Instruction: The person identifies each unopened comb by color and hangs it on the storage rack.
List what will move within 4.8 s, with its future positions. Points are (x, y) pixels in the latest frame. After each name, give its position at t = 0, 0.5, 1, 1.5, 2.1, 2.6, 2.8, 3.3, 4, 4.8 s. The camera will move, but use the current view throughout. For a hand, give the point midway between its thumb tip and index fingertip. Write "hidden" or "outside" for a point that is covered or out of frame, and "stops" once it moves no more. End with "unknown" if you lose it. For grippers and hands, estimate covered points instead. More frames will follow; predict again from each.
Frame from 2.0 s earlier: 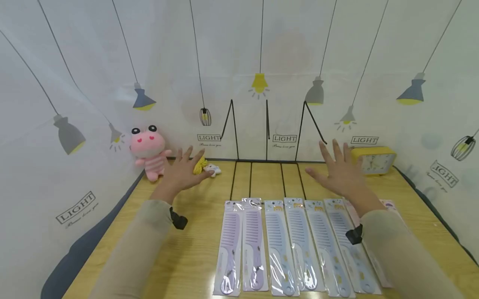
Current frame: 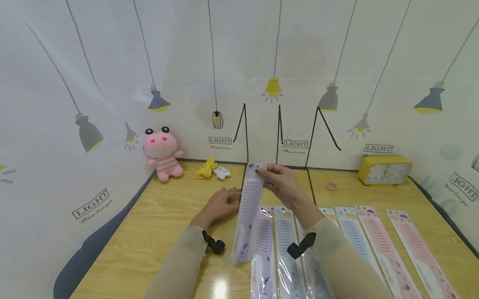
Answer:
purple comb in plastic packaging: (248, 212) (253, 182) (257, 173) (253, 172) (252, 170) (250, 161) (248, 157) (240, 148) stops
right hand: (260, 172) (256, 153) (246, 146) (239, 142) (238, 139) (240, 132) (241, 128) (242, 123) (247, 123) (257, 150)

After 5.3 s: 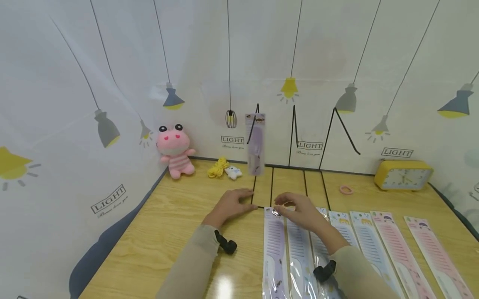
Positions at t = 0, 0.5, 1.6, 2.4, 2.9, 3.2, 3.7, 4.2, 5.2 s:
purple comb in plastic packaging: (275, 255) (275, 255) (273, 248) (276, 240) (275, 218) (267, 188) (262, 174) (262, 174) (258, 176)
right hand: (273, 201) (275, 211) (279, 202) (284, 194) (282, 175) (269, 160) (254, 145) stops

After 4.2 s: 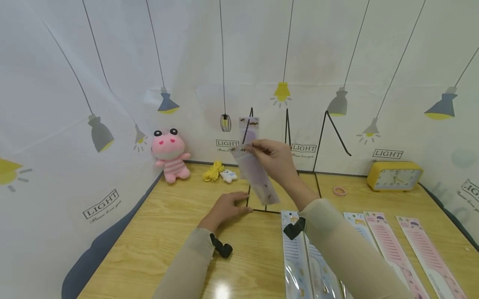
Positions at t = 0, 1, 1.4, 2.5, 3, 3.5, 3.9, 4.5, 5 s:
purple comb in plastic packaging: (256, 176) (252, 178) (253, 168) (247, 153) stops
right hand: (248, 147) (248, 147) (250, 141) (254, 129) (259, 140) (265, 155) (277, 172) (293, 202) (292, 213)

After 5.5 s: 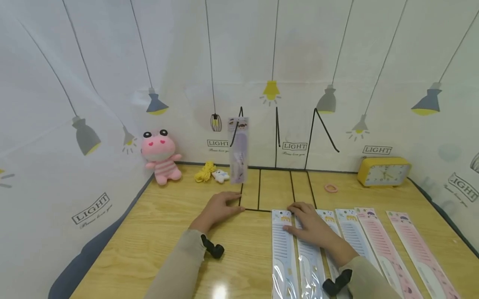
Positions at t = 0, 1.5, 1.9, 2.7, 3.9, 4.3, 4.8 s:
blue comb in plastic packaging: (284, 257) (285, 252) (283, 247) (284, 240) (280, 191) (279, 182) (279, 179)
right hand: (284, 213) (289, 206) (291, 200) (295, 189) (284, 154) (285, 150) (285, 146)

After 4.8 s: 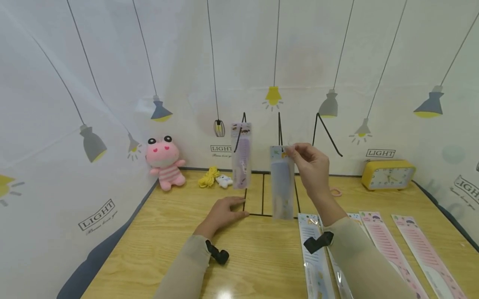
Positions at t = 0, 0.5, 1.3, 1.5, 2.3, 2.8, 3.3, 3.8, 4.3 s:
blue comb in plastic packaging: (282, 183) (282, 177) (279, 165) (278, 160) (278, 155) stops
right hand: (287, 150) (286, 144) (285, 134) (285, 130) (284, 125) (285, 127) (290, 138) (299, 172) (304, 196)

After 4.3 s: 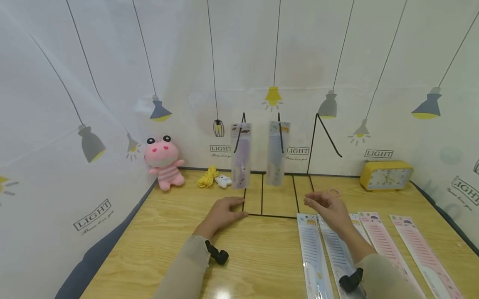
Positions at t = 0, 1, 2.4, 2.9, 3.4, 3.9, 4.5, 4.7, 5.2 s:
blue comb in plastic packaging: (313, 261) (313, 261) (310, 256) (309, 254) (308, 247) (302, 222) (294, 195) (289, 193) (281, 187)
right hand: (303, 196) (302, 215) (305, 208) (307, 207) (306, 198) (309, 178) (300, 165) (294, 161) (288, 156)

